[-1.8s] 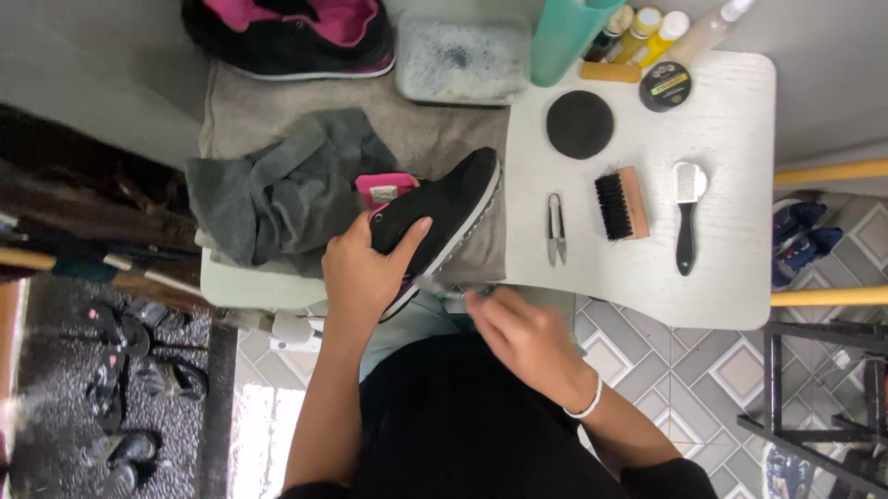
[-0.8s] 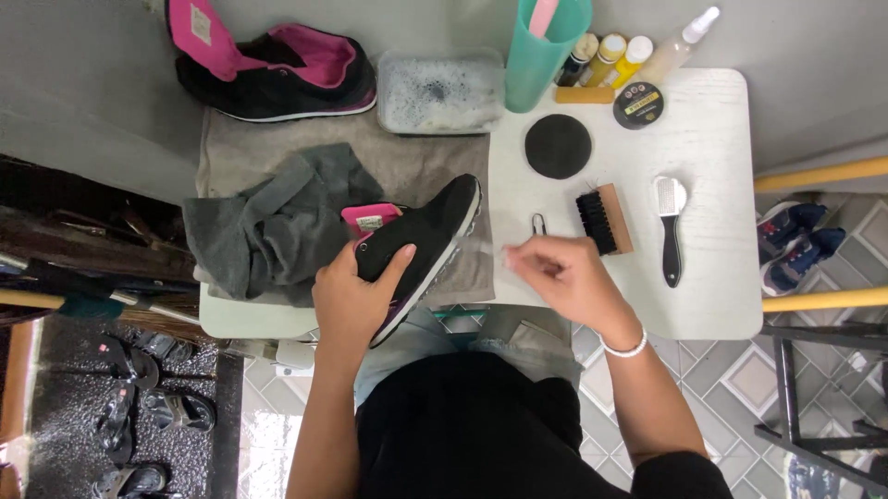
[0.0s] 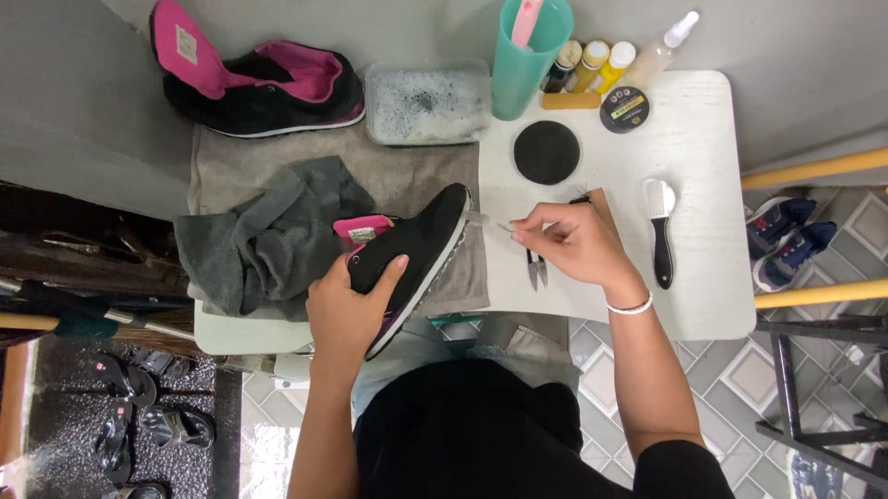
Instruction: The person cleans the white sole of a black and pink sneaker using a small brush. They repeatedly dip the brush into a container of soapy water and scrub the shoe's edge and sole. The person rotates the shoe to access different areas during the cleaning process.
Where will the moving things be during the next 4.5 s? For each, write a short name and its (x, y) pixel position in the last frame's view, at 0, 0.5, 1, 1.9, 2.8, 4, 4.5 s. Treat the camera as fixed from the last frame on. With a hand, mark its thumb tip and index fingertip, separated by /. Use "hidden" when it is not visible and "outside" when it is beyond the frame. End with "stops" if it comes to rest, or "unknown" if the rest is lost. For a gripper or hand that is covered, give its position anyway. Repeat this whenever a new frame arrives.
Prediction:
clear toothbrush: (512, 229) (516, 205) (515, 204) (499, 208) (497, 240) (489, 215) (484, 215)
right hand: (521, 231)/(516, 235) (523, 209)/(520, 212) (525, 212)/(521, 213) (500, 216)/(499, 218) (502, 255)/(503, 262) (491, 226)/(494, 236) (489, 225)/(491, 245)

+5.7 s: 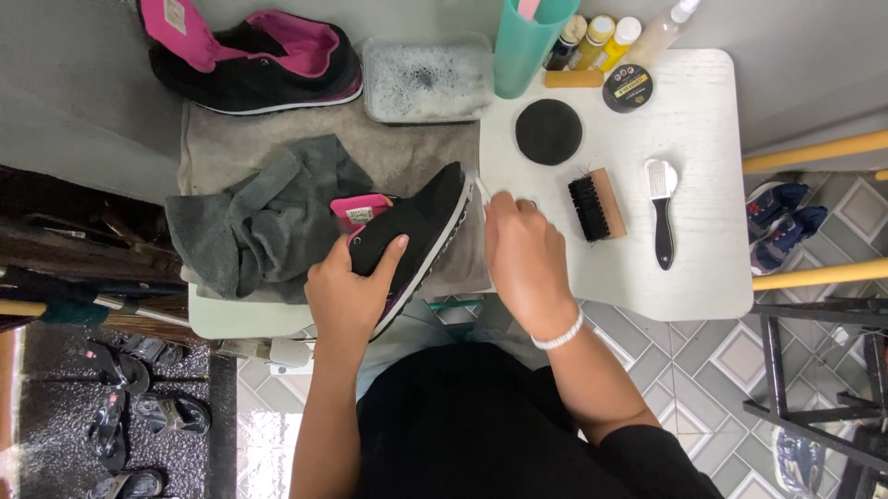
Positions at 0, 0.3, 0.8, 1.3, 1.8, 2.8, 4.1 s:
clear toothbrush: (488, 201) (491, 213) (507, 204) (501, 216) (496, 211) (536, 216) (498, 228)
left hand: (402, 227)/(371, 267) (399, 228)/(370, 267) (401, 230)/(374, 264) (401, 230)/(375, 264) (400, 230)/(374, 258) (404, 227)/(367, 270) (397, 232)/(386, 247)
right hand: (491, 209)/(497, 234) (496, 230)/(502, 252) (511, 214)/(512, 229) (508, 227)/(511, 238) (502, 227)/(504, 245) (539, 232)/(542, 233) (510, 253)/(502, 239)

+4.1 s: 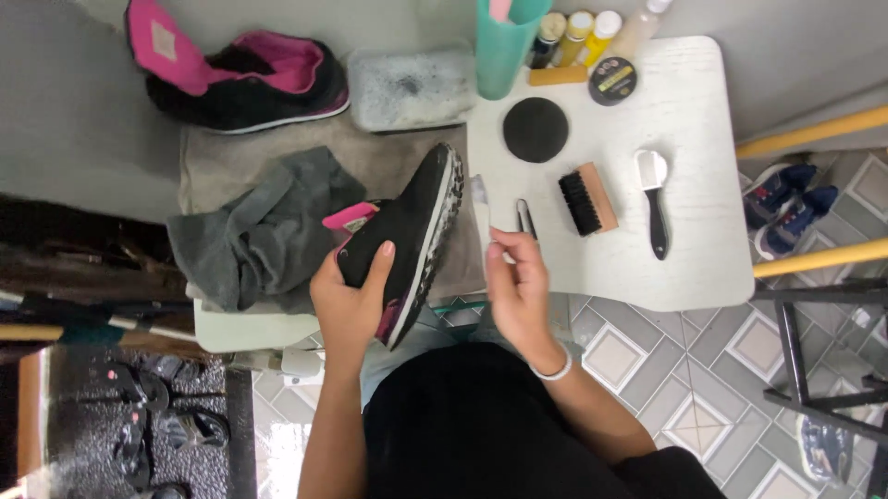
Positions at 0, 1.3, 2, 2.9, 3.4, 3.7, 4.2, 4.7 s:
black and pink sneaker: (402, 241) (403, 232) (393, 227) (376, 217) (354, 219) (358, 228) (364, 235) (386, 248)
clear toothbrush: (487, 230) (452, 261) (442, 272) (435, 280) (481, 189) (454, 142) (454, 177) (497, 213)
left hand: (387, 240)/(377, 255) (399, 260)/(384, 264) (389, 255)/(378, 256) (367, 246)/(358, 244) (347, 246)/(337, 245) (349, 247)/(342, 249) (355, 246)/(351, 251) (386, 243)/(359, 258)
right hand: (500, 253)/(492, 241) (466, 281)/(453, 278) (452, 293)/(445, 294) (449, 299)/(442, 304) (485, 200)/(479, 207) (468, 164)/(463, 146) (461, 189)/(452, 175) (509, 218)/(502, 223)

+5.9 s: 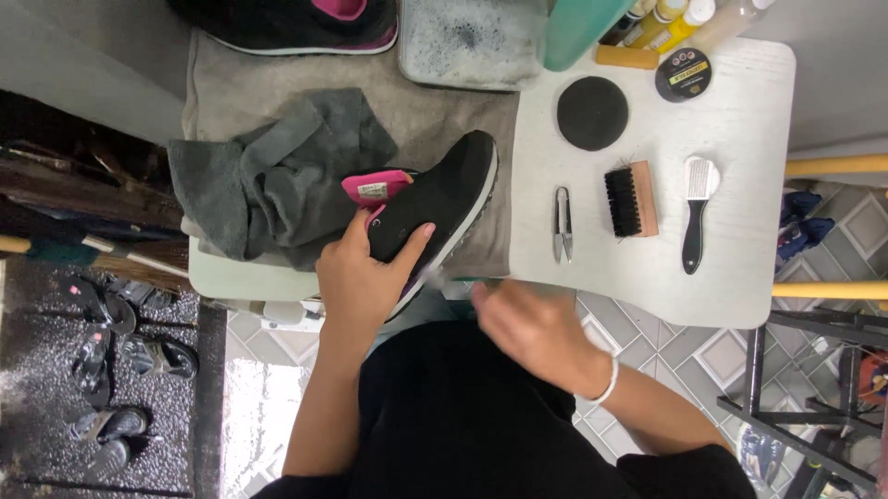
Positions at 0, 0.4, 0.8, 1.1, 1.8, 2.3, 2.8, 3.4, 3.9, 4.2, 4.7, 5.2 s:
clear toothbrush: (472, 290) (497, 256) (484, 265) (506, 241) (510, 217) (522, 187) (552, 104) (521, 60) (526, 211) (499, 250) (488, 264) (503, 249)
right hand: (475, 301)/(487, 312) (501, 271)/(512, 291) (494, 271)/(510, 295) (514, 249)/(534, 271) (515, 228)/(520, 243) (529, 201)/(530, 213) (557, 118)/(558, 127) (528, 66)/(527, 68) (535, 222)/(536, 229) (509, 261)/(519, 283) (496, 275)/(501, 292) (507, 260)/(515, 277)

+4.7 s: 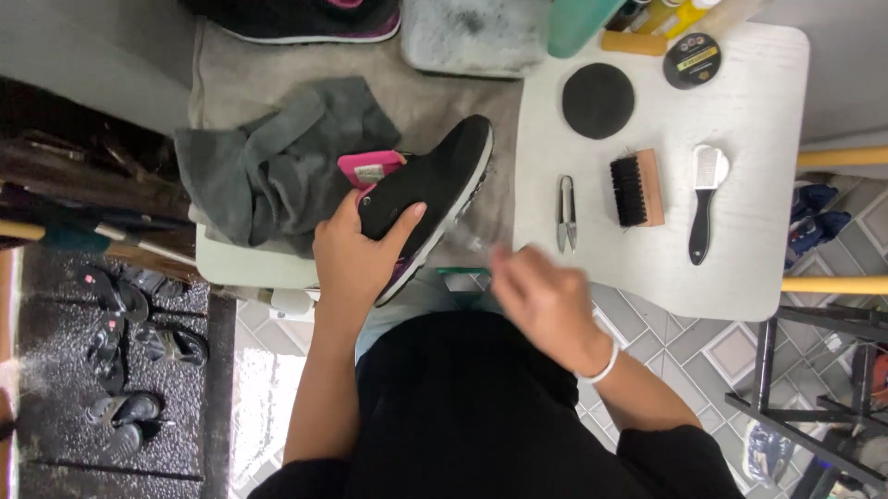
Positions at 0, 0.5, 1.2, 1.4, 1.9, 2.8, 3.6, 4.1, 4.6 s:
black and pink sneaker: (422, 201) (422, 199) (422, 202) (421, 202) (420, 203) (423, 204) (422, 203) (440, 216) (451, 220)
clear toothbrush: (490, 249) (505, 234) (478, 260) (520, 206) (529, 186) (533, 176) (532, 181) (533, 189) (520, 172)
left hand: (424, 196)/(384, 209) (424, 196)/(387, 208) (427, 197)/(385, 221) (424, 200)/(387, 219) (426, 200)/(390, 222) (429, 201)/(391, 223) (425, 202)/(390, 227) (437, 220)/(420, 268) (447, 230)/(436, 280)
right hand: (498, 261)/(503, 278) (509, 246)/(516, 262) (482, 270)/(495, 283) (521, 215)/(533, 233) (531, 197)/(541, 209) (542, 181)/(555, 196) (539, 193)/(537, 206) (534, 204)/(532, 209) (522, 185)/(519, 187)

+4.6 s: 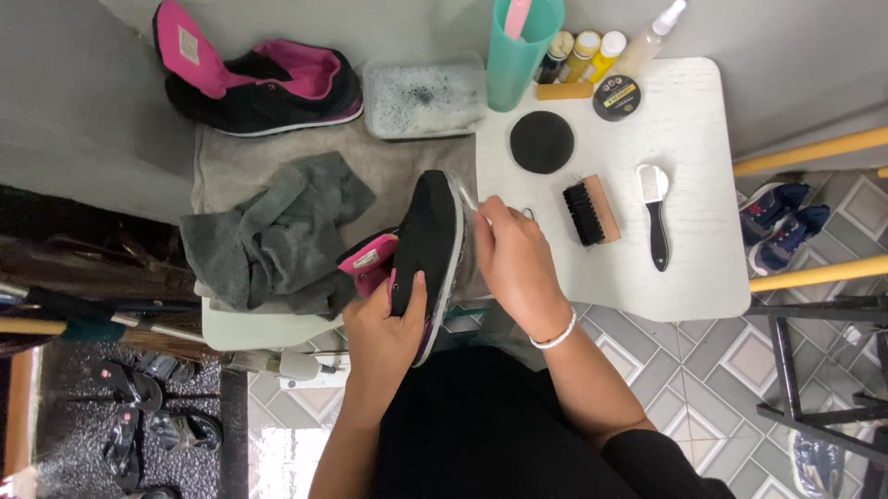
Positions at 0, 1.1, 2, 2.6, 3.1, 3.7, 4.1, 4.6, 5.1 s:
black and pink sneaker: (420, 259) (412, 240) (403, 224) (375, 202) (370, 202) (360, 199) (368, 198) (379, 224) (386, 240)
clear toothbrush: (476, 209) (468, 200) (454, 190) (440, 243) (435, 250) (431, 225) (441, 238) (439, 289) (437, 304)
left hand: (418, 268)/(415, 314) (399, 257)/(398, 307) (396, 242)/(399, 292) (372, 230)/(382, 277) (366, 223)/(380, 264) (355, 222)/(372, 260) (358, 223)/(372, 258) (368, 222)/(357, 279) (374, 233)/(349, 294)
right hand: (480, 220)/(478, 223) (479, 221)/(477, 226) (463, 211)/(464, 216) (448, 265)/(447, 261) (443, 270)/(442, 269) (438, 243)/(440, 245) (450, 255)/(447, 246) (454, 298)/(456, 303) (452, 314)/(467, 320)

